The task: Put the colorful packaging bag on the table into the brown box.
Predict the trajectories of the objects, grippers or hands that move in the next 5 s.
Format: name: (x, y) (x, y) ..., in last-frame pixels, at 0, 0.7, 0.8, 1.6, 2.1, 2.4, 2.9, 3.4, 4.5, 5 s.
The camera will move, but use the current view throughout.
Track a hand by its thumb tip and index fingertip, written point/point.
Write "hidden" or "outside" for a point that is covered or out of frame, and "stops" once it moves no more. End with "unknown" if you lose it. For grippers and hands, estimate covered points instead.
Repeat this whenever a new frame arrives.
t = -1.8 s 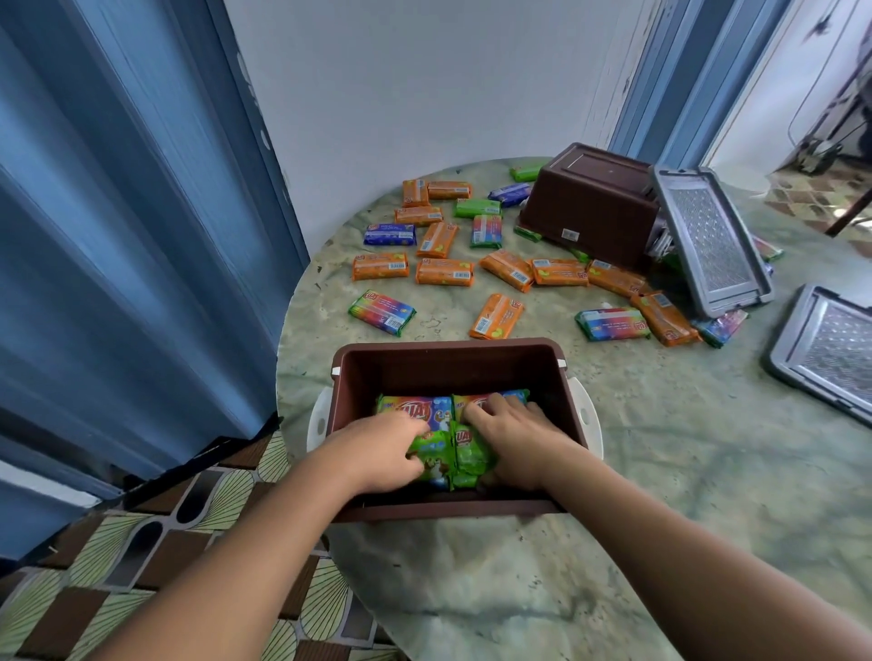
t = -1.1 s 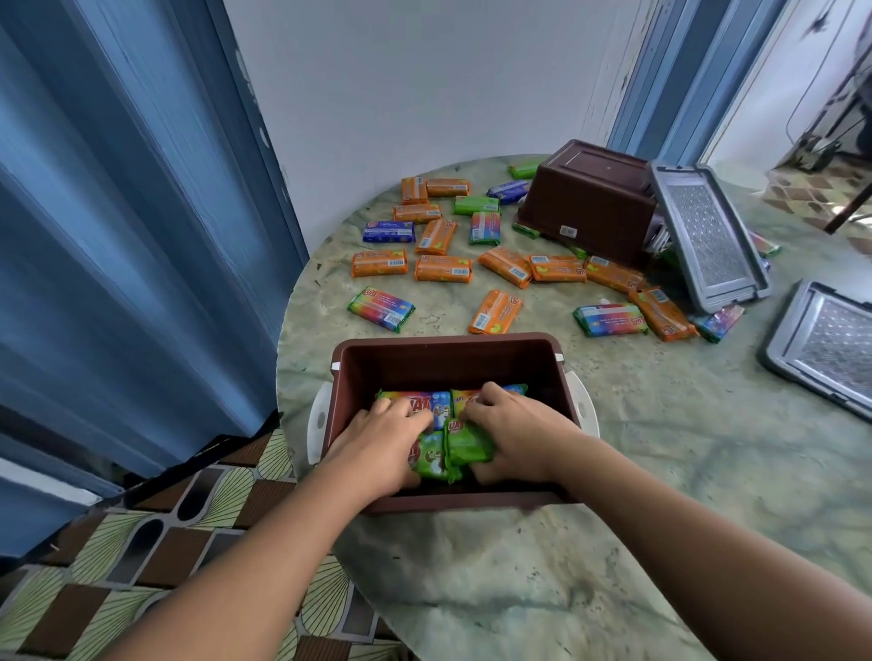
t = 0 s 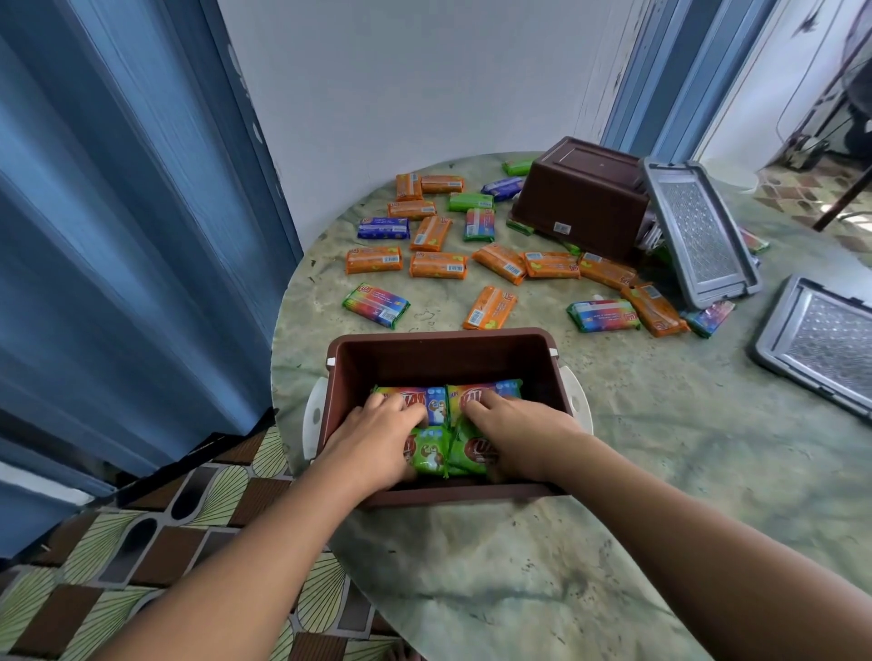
brown plastic box: (444, 416) (444, 416) (444, 416) (435, 396) (418, 375) stops
green Kuat packet: (414, 450) (412, 449) (388, 421) stops
green Kuat packet: (480, 450) (479, 449) (465, 425) stops
rainbow Kuat packet: (375, 304) (375, 304) (375, 304) (375, 304) (375, 304) (375, 304) (391, 311) (403, 254) (408, 368) (406, 374)
orange Kuat packet: (490, 308) (490, 308) (490, 308) (490, 308) (490, 308) (490, 308) (491, 310) (482, 265) (470, 381) (467, 381)
left hand: (419, 461)/(426, 418) (446, 450)/(433, 411) (433, 404)/(419, 382) (391, 337)/(373, 319) (399, 306)/(377, 307) (390, 275)/(387, 281) (380, 309)/(397, 297) (410, 269)/(394, 235) (399, 368)/(408, 336) (401, 350)/(409, 324)
right hand: (492, 462)/(469, 408) (459, 435)/(448, 396) (470, 386)/(463, 360) (470, 325)/(462, 309) (447, 308)/(457, 304) (457, 285)/(476, 294) (463, 313)/(506, 277) (450, 271)/(486, 252) (452, 382)/(454, 333) (445, 380)/(457, 336)

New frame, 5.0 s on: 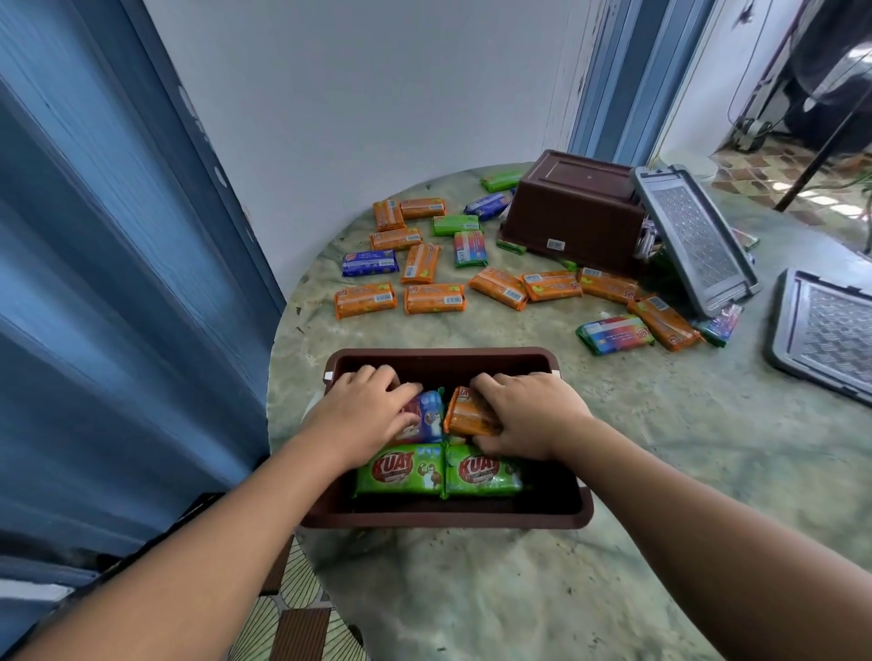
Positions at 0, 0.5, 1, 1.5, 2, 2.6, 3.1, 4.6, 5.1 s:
brown plastic box: (447, 436) (447, 436) (447, 436) (447, 436) (443, 437) (396, 380) (387, 366) stops
rainbow Kuat packet: (413, 416) (414, 417) (414, 417) (414, 417) (356, 338) stops
orange Kuat packet: (476, 412) (474, 408) (477, 417) (477, 417) (392, 328) stops
orange Kuat packet: (365, 300) (365, 300) (365, 300) (365, 300) (365, 300) (365, 300) (365, 300) (386, 284) (376, 246)
orange Kuat packet: (435, 297) (435, 297) (435, 297) (435, 297) (435, 297) (435, 297) (435, 297) (423, 282) (414, 242)
left hand: (417, 410)/(420, 376) (409, 428)/(426, 405) (410, 430)/(428, 403) (421, 433)/(422, 404) (389, 374)/(360, 347) (356, 323)/(336, 301) (351, 312)/(332, 290) (387, 307)/(377, 274) (387, 268)/(371, 227)
right hand: (470, 437)/(474, 384) (472, 389)/(466, 378) (473, 437)/(467, 383) (465, 424)/(462, 382) (475, 375)/(476, 340) (437, 323)/(440, 302) (429, 314)/(435, 296) (414, 308)/(439, 276) (399, 261)/(427, 229)

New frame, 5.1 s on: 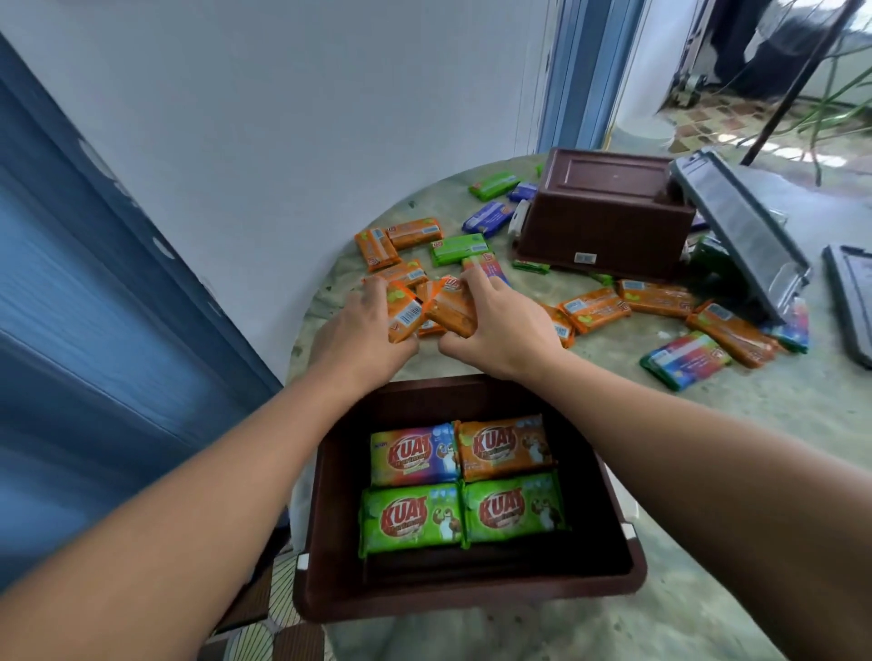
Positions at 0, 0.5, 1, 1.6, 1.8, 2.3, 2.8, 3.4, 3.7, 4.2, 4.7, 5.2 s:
brown plastic box: (463, 491) (463, 491) (463, 491) (463, 491) (463, 491) (463, 491) (463, 491) (463, 491) (463, 491) (458, 484) (443, 461) (397, 400)
orange Kuat packet: (396, 312) (415, 450) (423, 480) (424, 474) (424, 486) (420, 485) (420, 485) (422, 484) (420, 483) (380, 455) stops
orange Kuat packet: (452, 304) (487, 432) (494, 475) (495, 473) (495, 472) (491, 468) (489, 451) (496, 479) (494, 481) (473, 450) stops
left hand: (419, 340)/(386, 289) (431, 503)/(419, 425) (440, 530)/(450, 451) (446, 504)/(442, 464) (444, 494)/(446, 451) (424, 548)/(435, 466) (439, 543)/(434, 482) (433, 552)/(438, 472) (441, 553)/(435, 476) (405, 415)/(374, 373) (380, 390)/(354, 368) (354, 336)/(335, 316)
right hand: (439, 333)/(462, 282) (489, 487)/(488, 407) (502, 527)/(481, 441) (504, 534)/(482, 444) (502, 540)/(480, 444) (501, 538)/(485, 442) (487, 474)/(469, 441) (489, 545)/(471, 459) (498, 554)/(464, 463) (485, 408)/(481, 356) (468, 371)/(463, 351) (430, 326)/(428, 307)

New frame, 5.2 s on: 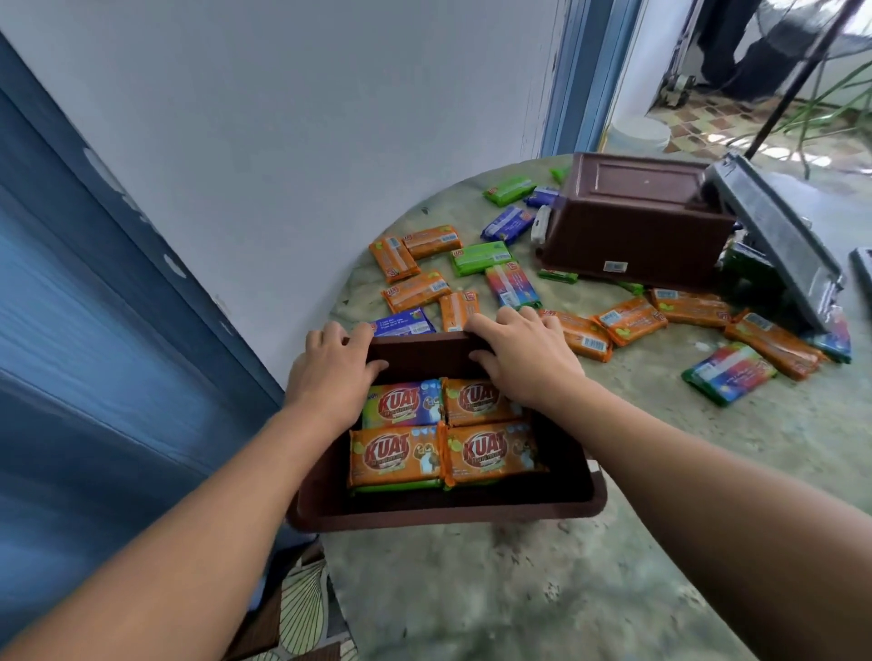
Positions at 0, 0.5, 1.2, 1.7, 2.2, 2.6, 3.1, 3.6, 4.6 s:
blue Kuat packet: (402, 324) (402, 324) (402, 324) (410, 330) (397, 273) (411, 377) (411, 401) (416, 402) (438, 410)
orange Kuat packet: (459, 311) (459, 311) (459, 311) (457, 315) (453, 263) (473, 363) (473, 393) stops
left hand: (387, 358)/(365, 336) (387, 358)/(365, 332) (405, 326)/(391, 312) (409, 351)/(395, 310) (420, 304)/(381, 261) (426, 415)/(404, 354) (429, 426)/(413, 364) (438, 423)/(435, 361) (441, 405)/(436, 384)
right hand: (471, 346)/(467, 325) (469, 351)/(470, 328) (445, 316)/(478, 288) (435, 345)/(476, 310) (434, 291)/(465, 257) (469, 403)/(477, 340) (467, 420)/(469, 359) (468, 414)/(463, 364) (469, 414)/(465, 365)

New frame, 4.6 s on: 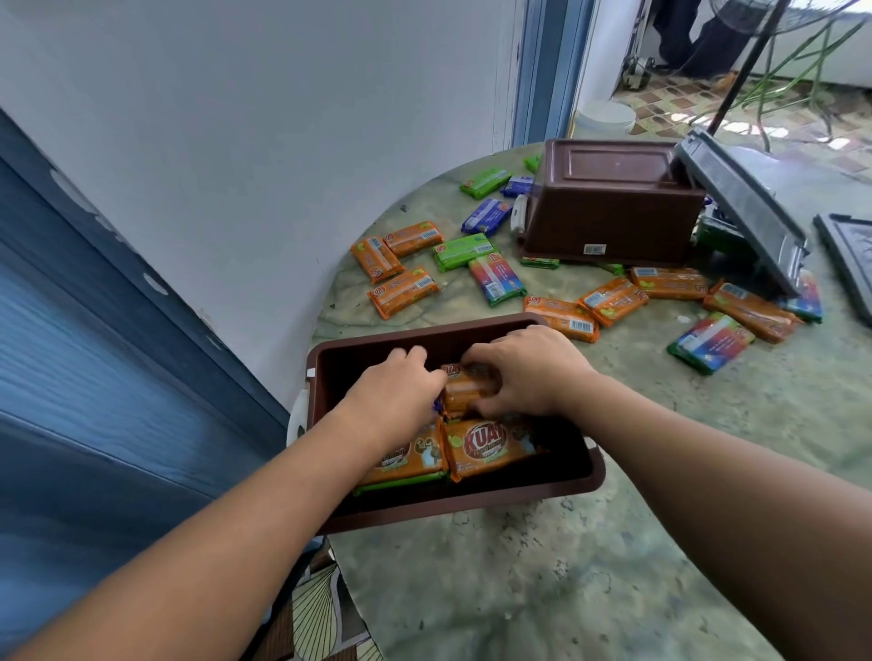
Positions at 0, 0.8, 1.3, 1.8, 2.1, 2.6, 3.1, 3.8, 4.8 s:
blue Kuat packet: (436, 403) (386, 386) (393, 394) (404, 399) (409, 398) (398, 383) (402, 396) stops
left hand: (438, 398)/(431, 378) (356, 366)/(373, 339) (396, 407)/(376, 382) (416, 412)/(414, 355) (419, 414)/(414, 364) (384, 362)/(378, 322) (385, 418)/(384, 390) (400, 408)/(398, 383) (396, 411)/(395, 386)

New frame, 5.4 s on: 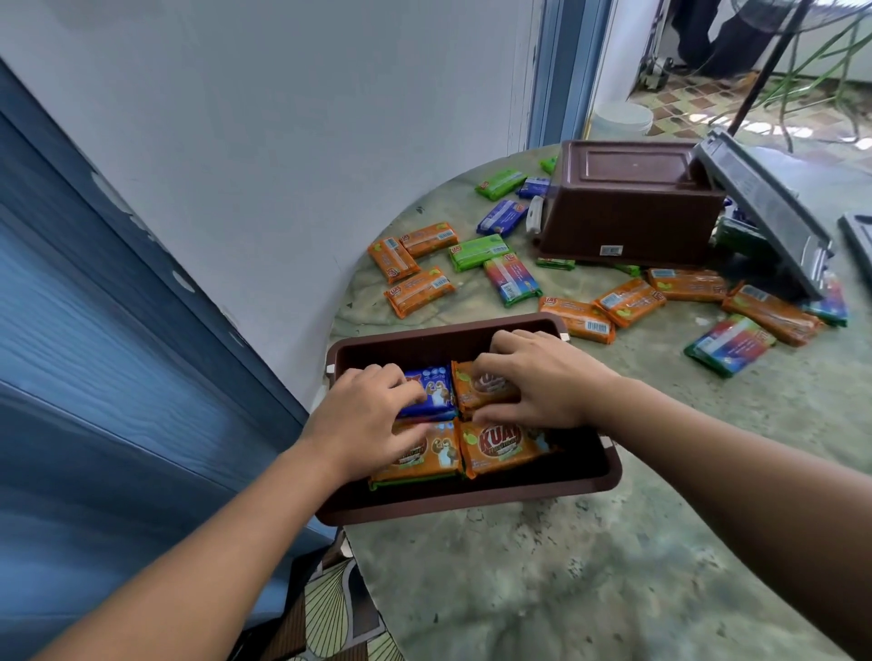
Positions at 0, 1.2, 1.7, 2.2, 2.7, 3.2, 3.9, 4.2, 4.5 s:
orange Kuat packet: (420, 292) (420, 292) (428, 286) (428, 305) (412, 262) (419, 396) (427, 429) (432, 405) (429, 440)
rainbow Kuat packet: (512, 278) hidden (507, 269) (478, 286) (472, 259) (491, 376) (500, 422) stops
left hand: (437, 429)/(421, 400) (438, 285)/(428, 285) (437, 308)/(424, 279) (441, 327)/(420, 291) (433, 285)/(409, 238) (437, 428)/(426, 363) (437, 464)/(434, 396) (437, 428)/(431, 403) (437, 418)/(441, 394)
right hand: (472, 418)/(469, 376) (464, 284)/(474, 283) (484, 312)/(496, 277) (470, 312)/(489, 268) (448, 280)/(473, 234) (479, 408)/(477, 336) (493, 463)/(471, 377) (502, 465)/(480, 381) (500, 457)/(480, 383)

